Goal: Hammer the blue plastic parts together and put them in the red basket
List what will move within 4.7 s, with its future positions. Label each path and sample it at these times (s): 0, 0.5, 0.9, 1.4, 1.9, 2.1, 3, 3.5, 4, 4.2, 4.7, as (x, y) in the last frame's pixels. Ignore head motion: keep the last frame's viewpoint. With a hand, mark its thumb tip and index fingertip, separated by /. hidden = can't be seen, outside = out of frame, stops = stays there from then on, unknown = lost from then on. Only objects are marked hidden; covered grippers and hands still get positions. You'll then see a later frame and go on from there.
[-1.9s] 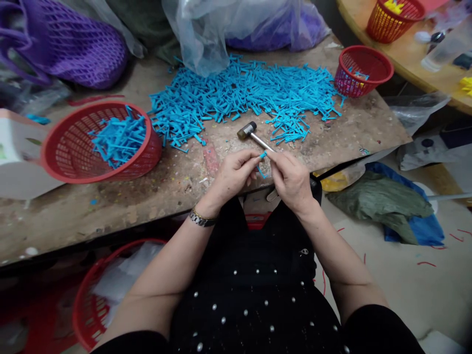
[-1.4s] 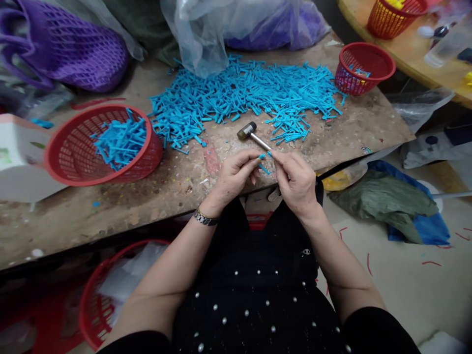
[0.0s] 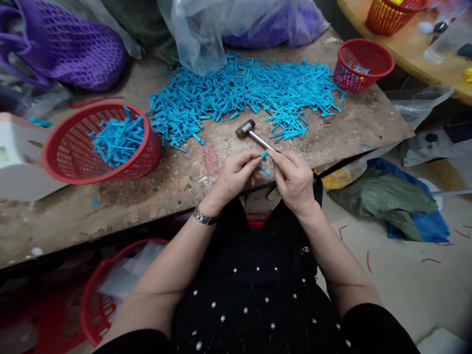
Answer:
blue plastic part: (264, 158) (264, 159) (266, 159) (265, 159) (268, 158) (268, 154) (240, 141) (237, 136) (237, 141) (238, 137) (237, 137)
left hand: (265, 159)/(266, 160) (266, 159)/(267, 161) (268, 161)/(268, 164) (267, 160)/(266, 168) (267, 160)/(268, 167) (268, 160)/(267, 166) (234, 147)/(237, 155) (229, 138)/(233, 147) stops
right hand: (275, 162)/(263, 152) (277, 162)/(264, 153) (277, 165)/(265, 154) (276, 167)/(263, 156) (277, 165)/(266, 158) (281, 161)/(271, 152) (279, 159)/(280, 154) (282, 155)/(276, 150) (275, 163)/(267, 152) (277, 161)/(267, 147) (277, 154)/(269, 140)

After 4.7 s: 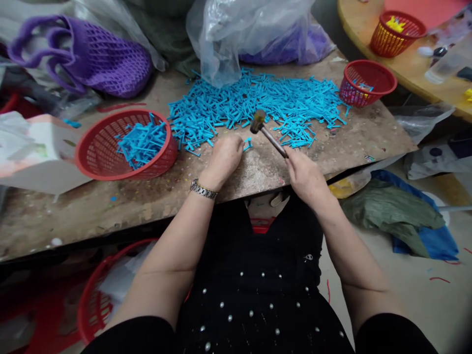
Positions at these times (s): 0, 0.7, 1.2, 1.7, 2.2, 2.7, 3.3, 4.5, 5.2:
small mallet with metal shaft and black grip: (277, 145) (278, 148) (274, 154) (273, 155) (273, 154) (274, 151) (277, 148) (264, 141) (264, 141)
blue plastic part: (247, 144) (246, 144) (234, 140) hidden hidden hidden hidden hidden hidden
blue plastic part: hidden hidden hidden hidden hidden hidden (241, 118) (251, 139) (262, 148)
left hand: (240, 145)/(241, 153) (238, 144)/(238, 153) (222, 145)/(225, 152) (116, 131)/(114, 124) (235, 132)/(241, 131) (246, 122)/(248, 126) (242, 119)/(246, 122) (253, 139)/(258, 137) (267, 149)/(269, 151)
right hand: (285, 162)/(278, 148) (288, 163)/(283, 149) (284, 165)/(280, 155) (283, 167)/(281, 157) (282, 167)/(280, 156) (281, 168)/(280, 158) (284, 165)/(280, 158) (315, 139)/(313, 143) (272, 143)/(268, 146)

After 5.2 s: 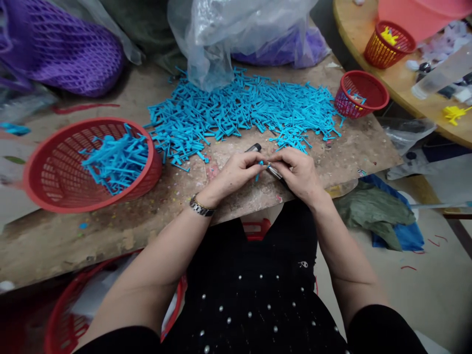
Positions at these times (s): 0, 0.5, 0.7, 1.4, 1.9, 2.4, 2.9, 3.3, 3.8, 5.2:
blue plastic part: (260, 165) (259, 164) (259, 164) (259, 161) (266, 162) (266, 160) (265, 161) (265, 161) (264, 162) (260, 149)
small blue plastic connector: hidden (263, 160) (269, 154) (263, 157) (273, 155) (272, 156) hidden hidden hidden hidden
left hand: (266, 167)/(268, 168) (262, 167)/(260, 172) (265, 165)/(266, 166) (256, 165)/(261, 166) (270, 162)/(267, 167) (267, 161)/(263, 169) (268, 161)/(264, 169) (267, 161)/(262, 168) (262, 163)/(262, 170) (254, 152)/(253, 162)
right hand: (272, 163)/(268, 165) (264, 162)/(263, 165) (269, 158)/(269, 162) (262, 164)/(263, 163) (274, 160)/(269, 161) (276, 163)/(268, 159) (274, 164)/(266, 160) stops

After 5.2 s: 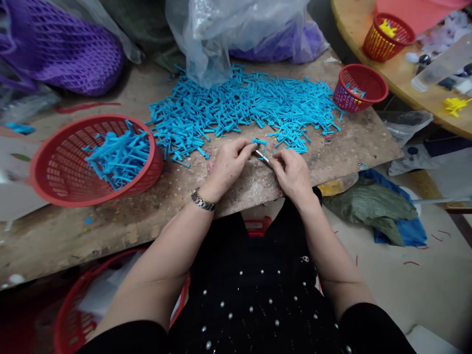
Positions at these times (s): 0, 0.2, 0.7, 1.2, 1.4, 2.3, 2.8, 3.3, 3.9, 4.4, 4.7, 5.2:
small mallet with metal shaft and black grip: (267, 161) (269, 164) (279, 154) (268, 158) (268, 156) (268, 154) (271, 151) (268, 162) (271, 167) stops
blue plastic part: (259, 144) (247, 140) (243, 144) (245, 148) (245, 147) (244, 148) (246, 147) (237, 136) hidden hidden hidden hidden
left hand: (254, 146)/(252, 156) (239, 140)/(240, 146) (239, 143)/(239, 148) (242, 147)/(245, 150) (242, 148)/(245, 148) (236, 149)/(239, 156) (237, 149)/(239, 156) (228, 135)/(233, 143) unknown
right hand: (272, 161)/(272, 162) (277, 171)/(276, 171) (288, 167)/(280, 161) (275, 170)/(267, 156) (274, 169)/(266, 155) (276, 166)/(269, 148) (279, 166)/(273, 148) (276, 169)/(270, 159) (279, 167)/(274, 159) (290, 155)/(284, 154) (287, 152)/(283, 155) (292, 153)/(287, 153)

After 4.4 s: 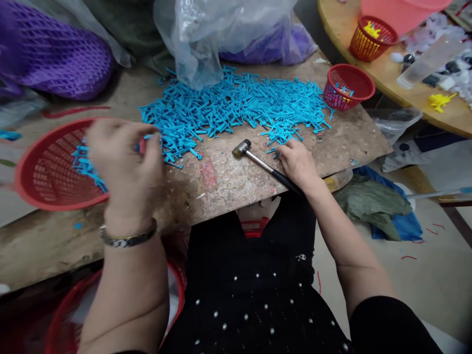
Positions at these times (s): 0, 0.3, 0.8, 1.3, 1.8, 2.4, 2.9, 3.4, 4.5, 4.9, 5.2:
blue plastic part: hidden hidden hidden hidden (239, 136) (247, 140) (254, 143) (260, 145) stops
small blue plastic connector: hidden hidden hidden (283, 152) (261, 139) (256, 144) (266, 143) (268, 136) (268, 141) hidden hidden
left hand: (156, 138)/(159, 132) (233, 152)/(237, 154) (229, 134)/(236, 136) (227, 129)/(229, 131) (238, 128)/(232, 128) (247, 131)/(241, 134) (255, 143)/(259, 142) (261, 148)/(266, 144) (264, 142)/(259, 142) (263, 144)/(264, 142) (260, 146)/(263, 147)
right hand: (282, 153)/(276, 153) (279, 150)/(275, 154) (284, 151)/(279, 151) (287, 151)/(286, 154) (262, 148)/(255, 141) (256, 149)/(258, 156) (268, 145)/(274, 155) (268, 144)/(266, 152) (269, 148)/(263, 143) (270, 151)/(262, 144) (269, 153)/(261, 147)

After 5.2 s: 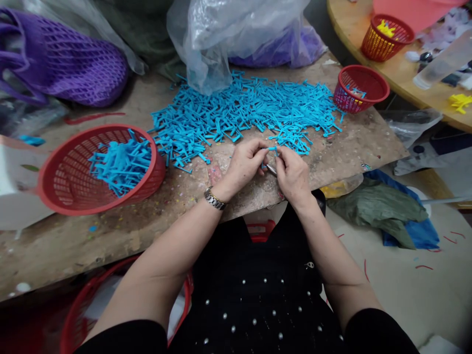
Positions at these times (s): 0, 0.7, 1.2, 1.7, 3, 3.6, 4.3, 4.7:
small mallet with metal shaft and black grip: (273, 170) (273, 170) (273, 170) (273, 169) (288, 156) (297, 145) (284, 165) (276, 170)
blue plastic part: (271, 149) (270, 149) (268, 144) (248, 136) (261, 152) (261, 154) (244, 139) (257, 139)
left hand: (269, 151)/(272, 152) (272, 151)/(274, 148) (265, 148)/(264, 155) (238, 134)/(240, 141) (253, 152)/(254, 158) (252, 153)/(253, 160) (237, 137)/(239, 144) (248, 142)/(250, 149)
right hand: (278, 158)/(270, 151) (278, 157)/(272, 152) (275, 159)/(276, 155) (281, 176)/(280, 176) (297, 174)/(289, 155) (303, 172)/(297, 145) (292, 176)/(286, 164) (284, 174)/(280, 168)

